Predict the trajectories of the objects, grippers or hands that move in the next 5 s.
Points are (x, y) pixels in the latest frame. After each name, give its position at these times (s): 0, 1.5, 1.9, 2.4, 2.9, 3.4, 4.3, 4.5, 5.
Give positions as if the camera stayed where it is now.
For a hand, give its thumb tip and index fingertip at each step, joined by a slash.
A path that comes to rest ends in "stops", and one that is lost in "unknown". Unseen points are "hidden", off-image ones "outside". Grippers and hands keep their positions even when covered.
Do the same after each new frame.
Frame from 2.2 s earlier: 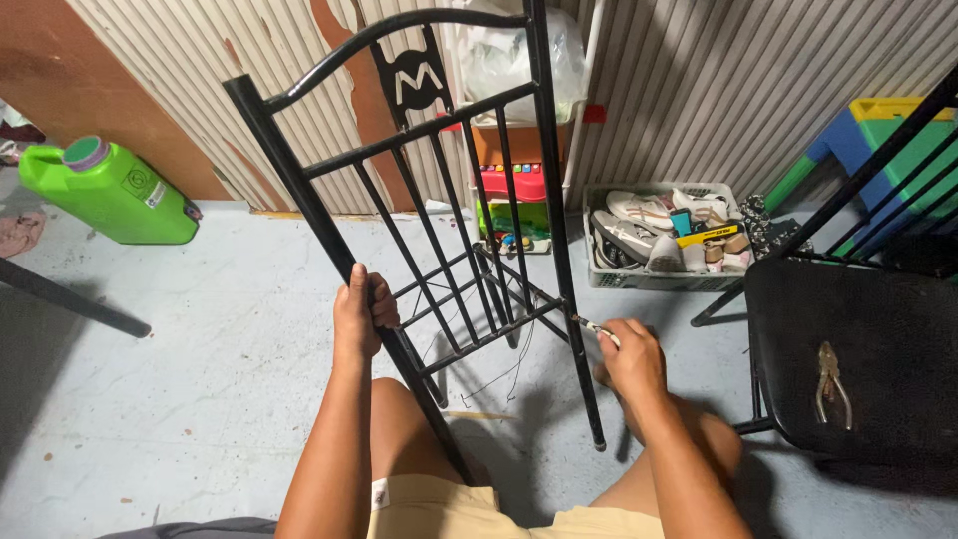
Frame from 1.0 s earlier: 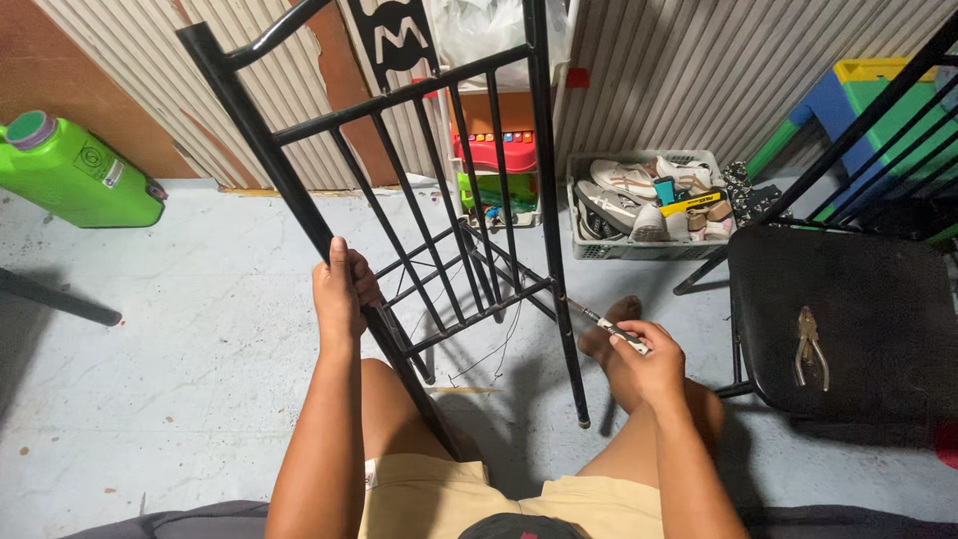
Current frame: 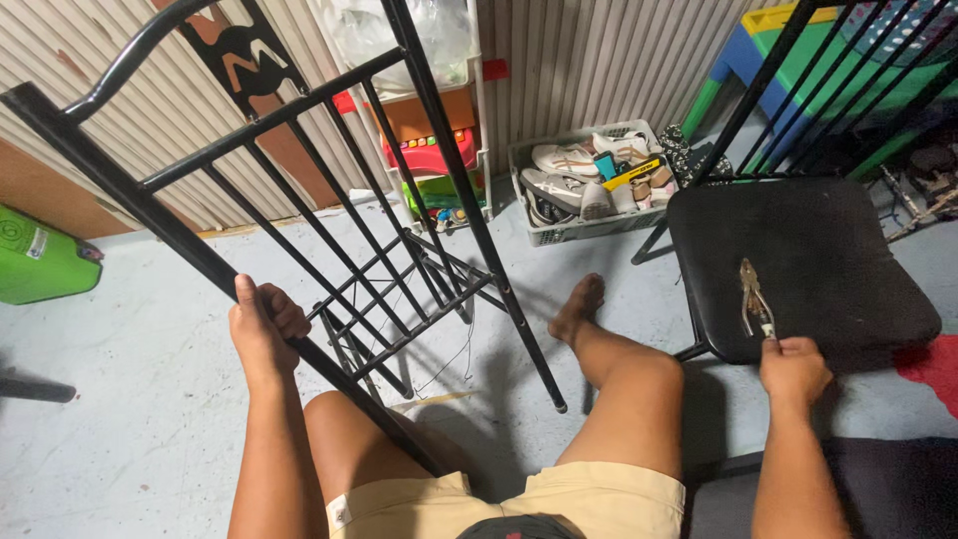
black metal chair frame with slatted backrest: (341, 217) (343, 211) (341, 181) (398, 222) (396, 236) (403, 244) (453, 247) (471, 247) (486, 248)
black and white screwdriver: (766, 326) (751, 324) (725, 340) (637, 354) (586, 384) (575, 393) (477, 399) (486, 397) (496, 394)
black metal chair leg section: (437, 273) (423, 256) (393, 271) stops
left hand: (232, 277)/(272, 311) (251, 264)/(280, 301) (261, 264)/(284, 304) (334, 277)/(338, 310) (368, 314)/(367, 329) (348, 317)/(352, 329) (432, 272)/(423, 284) (453, 268)/(441, 281) (474, 270)/(462, 283)
right hand: (769, 336)/(782, 344) (747, 331)/(764, 302) (713, 348)/(736, 325) (629, 366)/(641, 339) (582, 392)/(582, 362) (574, 402)/(569, 370) (475, 404)/(471, 388) (485, 403)/(483, 388) (492, 398)/(491, 384)

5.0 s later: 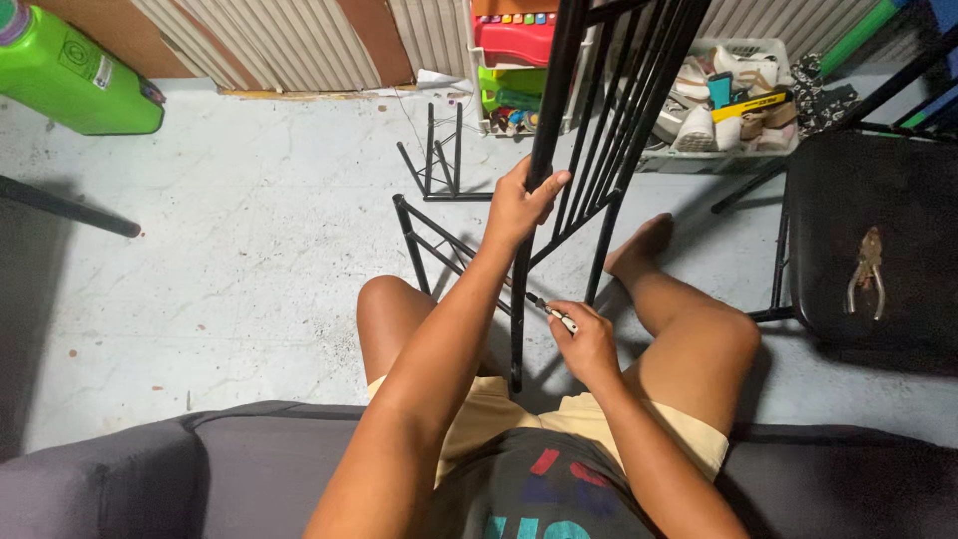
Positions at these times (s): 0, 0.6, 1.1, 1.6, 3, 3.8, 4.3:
black metal chair frame with slatted backrest: (587, 150) (586, 146) (587, 144) (580, 144) (631, 159) (688, 194) (693, 186)
black and white screwdriver: (555, 313) (545, 309) (540, 310) (531, 309) (582, 340) stops
left hand: (567, 173)/(547, 187) (566, 176)/(548, 190) (561, 178)/(546, 190) (548, 184)/(538, 196) (621, 201)/(604, 202) (665, 237)/(647, 224) (669, 235)/(649, 220)
right hand: (551, 316)/(552, 301) (555, 313)/(548, 311) (544, 322)/(547, 309) (540, 313)/(541, 324) (580, 330)/(563, 342) (566, 332)/(568, 333) (571, 322)/(567, 332)

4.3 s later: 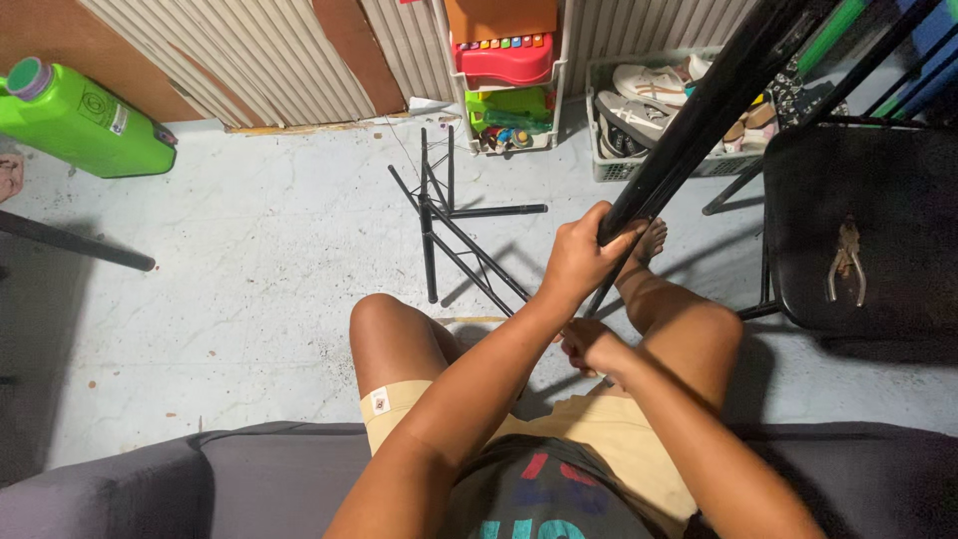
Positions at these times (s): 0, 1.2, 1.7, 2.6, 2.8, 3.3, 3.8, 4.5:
black metal chair frame with slatted backrest: (656, 183) (648, 184) (659, 199) (622, 167) (614, 158) (609, 153) (577, 147) (596, 174)
black and white screwdriver: (570, 344) hidden (575, 340) (629, 298) (627, 291) (621, 294) (597, 292) (623, 296)
left hand: (636, 231)/(618, 219) (630, 228)/(615, 214) (654, 252)/(627, 240) (624, 225)/(610, 194) (614, 217)/(599, 190) (600, 221)/(588, 203) (575, 228)/(561, 209) (589, 304)/(564, 294)
right hand: (560, 324)/(558, 335) (559, 323)/(560, 327) (560, 343)/(567, 354) (629, 308)/(626, 286) (629, 301)/(626, 282) (618, 303)/(618, 288) (598, 299)/(600, 290) (622, 306)/(626, 292)

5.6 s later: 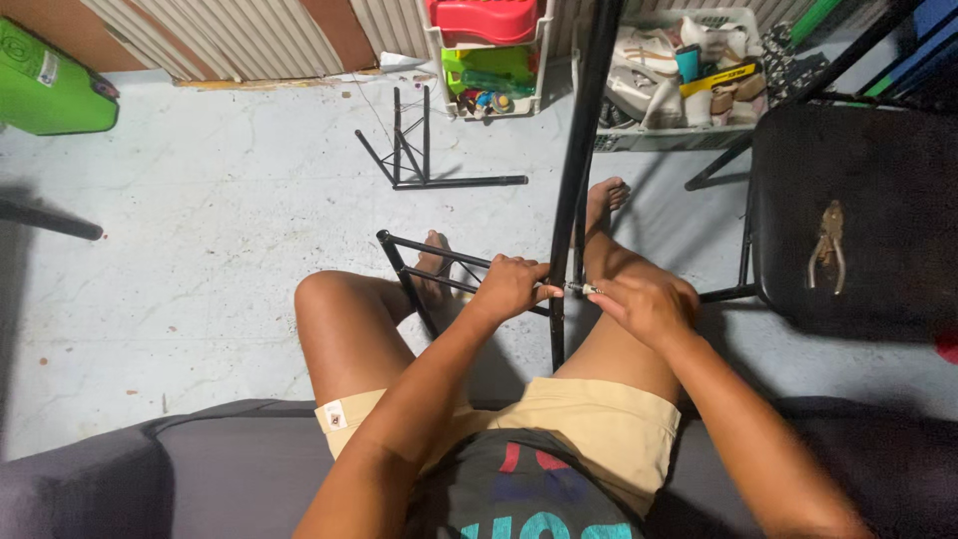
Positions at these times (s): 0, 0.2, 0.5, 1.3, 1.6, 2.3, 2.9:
black metal chair frame with slatted backrest: (576, 157) (567, 159) (565, 159) (561, 163) (560, 165) (548, 138) (550, 137)
black and white screwdriver: (588, 290) (586, 292) (580, 298) (577, 307) (575, 306) (600, 314) (588, 302)
left hand: (561, 294)/(548, 276) (558, 297)/(548, 267) (559, 312)/(544, 269) (555, 319)/(545, 282) (555, 315)/(544, 279) (551, 273)/(540, 248) (551, 270)/(542, 245)
right hand: (594, 301)/(596, 285) (600, 289)/(589, 291) (589, 294)/(593, 316) (580, 317)/(591, 310) (581, 320)/(587, 304) (606, 314)/(611, 306) (586, 303)/(589, 297)

